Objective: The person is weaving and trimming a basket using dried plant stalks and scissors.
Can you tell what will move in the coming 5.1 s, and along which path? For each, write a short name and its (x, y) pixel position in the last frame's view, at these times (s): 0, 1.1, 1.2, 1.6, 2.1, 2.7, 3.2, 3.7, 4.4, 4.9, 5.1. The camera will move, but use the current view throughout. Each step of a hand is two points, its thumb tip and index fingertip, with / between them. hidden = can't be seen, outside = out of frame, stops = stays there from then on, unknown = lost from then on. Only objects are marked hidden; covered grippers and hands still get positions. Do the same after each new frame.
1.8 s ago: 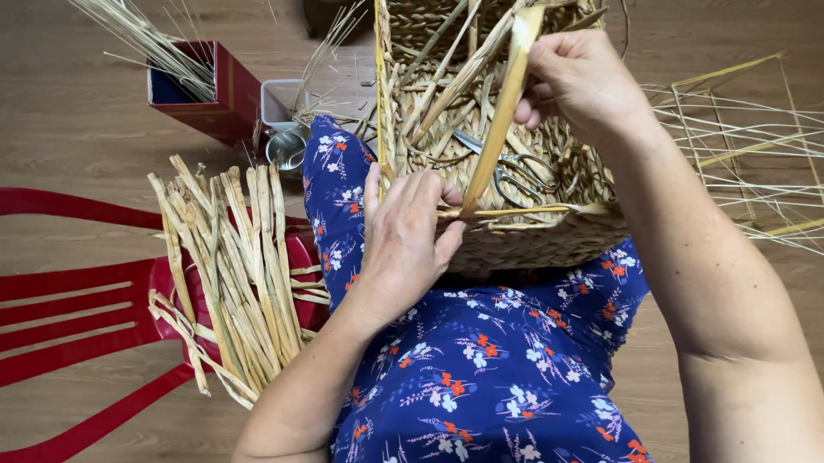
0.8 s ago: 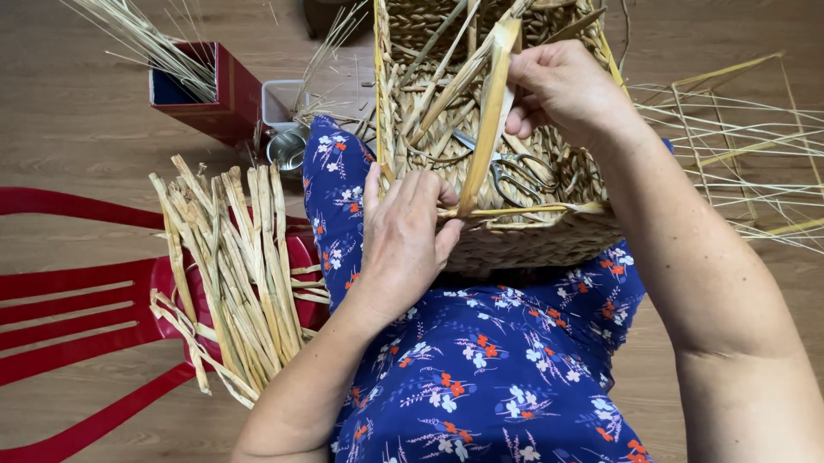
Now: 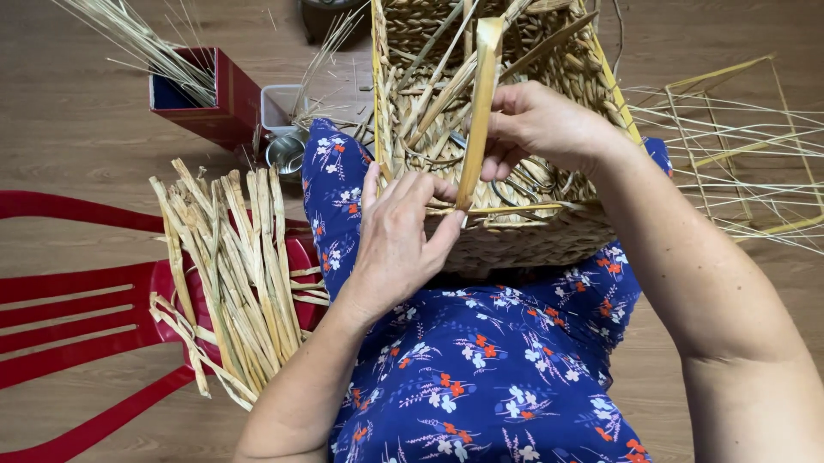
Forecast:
flat dried stalk strip: (487, 77) (573, 351) (575, 349) (621, 289) (680, 285) (551, 91) (549, 145) (512, 235) (501, 125) (492, 170) (520, 221)
left hand: (461, 217)/(447, 197) (459, 203)/(442, 209) (459, 203)/(442, 210) (456, 200)/(441, 195) (442, 209)/(463, 205) (478, 200)/(464, 204) (485, 207)/(476, 204) (477, 220)/(483, 200) (498, 186)/(476, 195) (499, 199)/(481, 197) (483, 215)/(497, 188)
right hand: (476, 115)/(474, 137) (650, 404)/(646, 404) outside (567, 286)/(557, 269) (666, 289)/(632, 267) (604, 78)/(622, 37) (507, 238)/(514, 198) (531, 239)/(526, 247) (591, 205)/(566, 193) (508, 221)/(505, 205) (540, 217)/(532, 222)

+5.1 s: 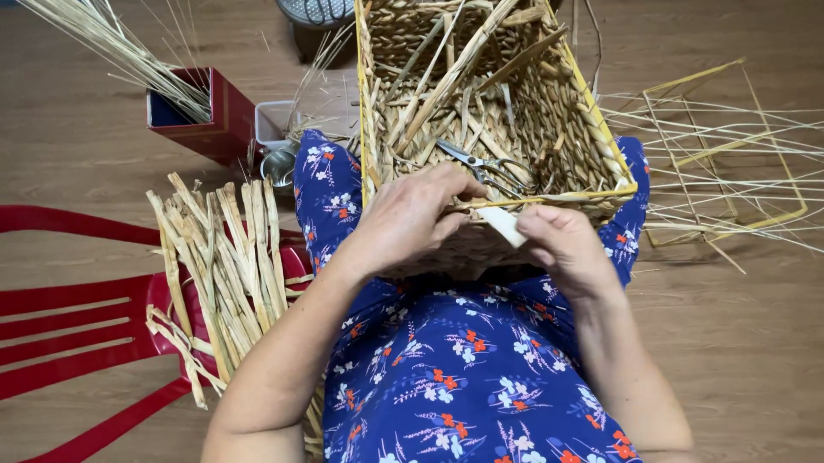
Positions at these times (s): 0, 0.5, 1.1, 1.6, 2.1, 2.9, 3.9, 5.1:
flat dried stalk strip: (505, 226) (525, 247) (600, 155) (497, 177) (501, 227) (635, 230) (509, 221) (599, 158)
left hand: (467, 221)/(479, 195) (469, 224)/(484, 197) (482, 230)/(504, 194) (503, 208)/(490, 205) (492, 203)/(500, 184) (481, 222)/(496, 201) (496, 198)/(514, 174) (508, 215)/(538, 192)
right hand: (524, 222)/(517, 228) (549, 262)/(546, 262) (636, 156)/(574, 137) (530, 238)/(518, 217) (510, 243)/(507, 233) (643, 228)/(600, 223) (512, 238)/(509, 220) (647, 165)/(592, 146)

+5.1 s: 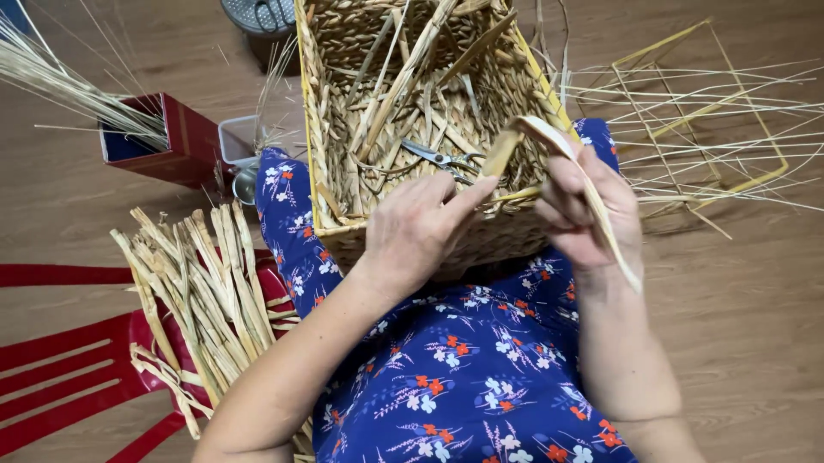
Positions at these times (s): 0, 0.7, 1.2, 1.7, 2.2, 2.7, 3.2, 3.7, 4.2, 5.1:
flat dried stalk strip: (556, 141) (481, 214) (489, 231) (529, 228) (548, 141) (498, 190) (491, 211) (506, 229) (586, 180) (497, 202)
left hand: (471, 210)/(496, 184) (478, 201)/(466, 213) (476, 199)/(474, 205) (469, 200)/(481, 197) (488, 218)/(505, 183) (497, 196)/(492, 186) (486, 192)/(493, 177) (483, 195)/(497, 181) (484, 203)/(502, 180) (495, 200)/(499, 175)
right hand: (603, 144)/(548, 130) (494, 237)/(492, 208) (499, 247)/(508, 240) (553, 250)/(542, 256) (573, 130)/(531, 118) (525, 218)/(511, 206) (490, 234)/(492, 214) (522, 240)/(522, 237) (601, 177)/(557, 175) (516, 232)/(508, 213)

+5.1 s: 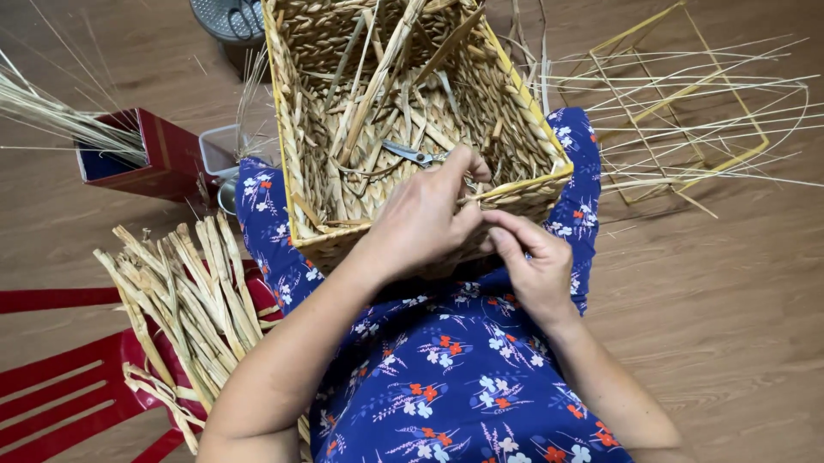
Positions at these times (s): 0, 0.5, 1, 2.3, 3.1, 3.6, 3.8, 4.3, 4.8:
woven rectangular basket: (412, 135) (411, 135) (409, 137) (400, 148) (396, 142) (419, 129) (413, 131) (393, 127) (382, 140)
flat dried stalk strip: (474, 202) (473, 219) (550, 232) (492, 186) (484, 180) (491, 188) stops
left hand: (472, 200)/(474, 175) (464, 201)/(486, 179) (476, 216)/(482, 193) (360, 248)/(333, 234) (286, 222)/(288, 206) (321, 215)/(298, 161) (309, 218)/(291, 157) (299, 216)/(268, 173) (416, 220)/(414, 195)
right hand: (497, 230)/(489, 212) (476, 238)/(481, 227) (557, 229)/(544, 207) (490, 158)/(507, 159) (459, 196)/(455, 178) (559, 161)/(546, 137) (553, 185)/(545, 153) (528, 203)/(525, 169) (508, 184)/(488, 152)

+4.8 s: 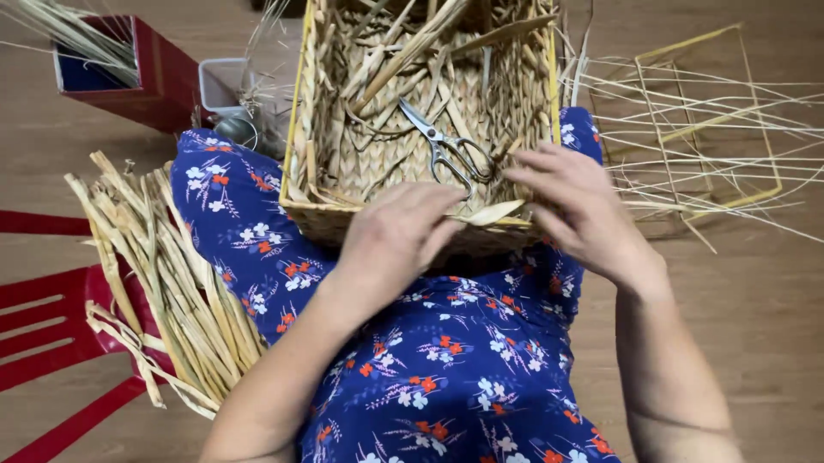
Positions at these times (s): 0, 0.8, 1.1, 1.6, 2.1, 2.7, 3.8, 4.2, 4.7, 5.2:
woven rectangular basket: (427, 118) (432, 121) (436, 122) (436, 118) (437, 119) (438, 119) (449, 118) (445, 116) stops
flat dried stalk strip: (494, 212) (547, 132) (556, 145) (525, 172) (520, 176) (514, 174) (524, 184) (517, 184) (519, 178) (517, 167)
left hand: (447, 213)/(451, 187) (480, 205)/(472, 199) (489, 227)/(486, 201) (487, 223)/(488, 197) (482, 222)/(485, 191) (484, 218)/(484, 192) (475, 213)/(478, 190) (485, 200)/(482, 192) (486, 213)/(481, 193) (486, 197)/(481, 192)
right hand: (545, 194)/(533, 156) (540, 126)/(540, 120) (557, 124)/(540, 121) (504, 177)/(498, 168) (494, 184)/(494, 178) (504, 186)/(492, 174) (505, 201)/(494, 196) (501, 202)/(493, 193) (503, 201)/(492, 190) (543, 185)/(548, 156)

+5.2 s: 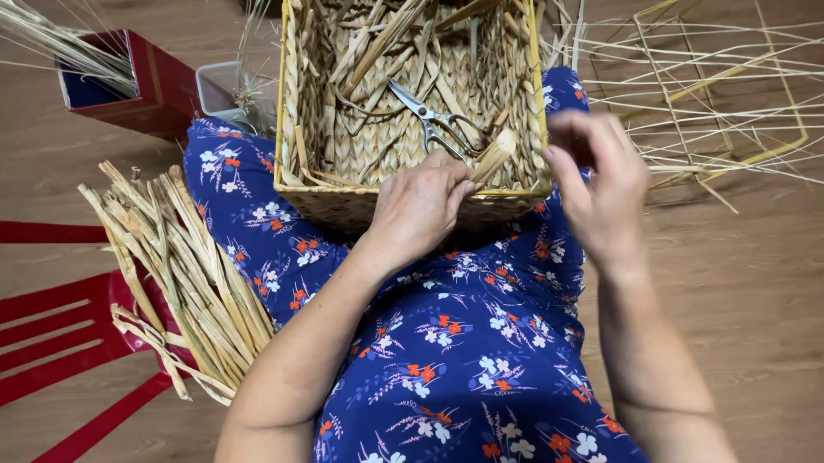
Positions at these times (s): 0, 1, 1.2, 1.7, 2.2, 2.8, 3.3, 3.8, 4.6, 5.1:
flat dried stalk strip: (497, 152) (478, 224) (486, 254) (546, 235) (542, 107) (525, 136) (502, 141) (503, 142) (499, 152) (501, 153)
left hand: (470, 186)/(466, 182) (466, 182)/(456, 182) (466, 184)/(453, 183) (469, 206)/(468, 178) (487, 183)/(481, 180) (485, 204)/(482, 184) (479, 203)/(476, 187) (478, 203)/(473, 180) (476, 196)/(475, 175) (481, 189)/(475, 176)
right hand: (527, 167)/(528, 137) (489, 245)/(499, 242) (506, 312)/(510, 306) (529, 231)/(522, 227) (551, 113)/(604, 55) (536, 120)/(524, 114) (505, 126)/(494, 126) (504, 127)/(493, 125) (488, 149)/(484, 148) (488, 174)/(475, 158)

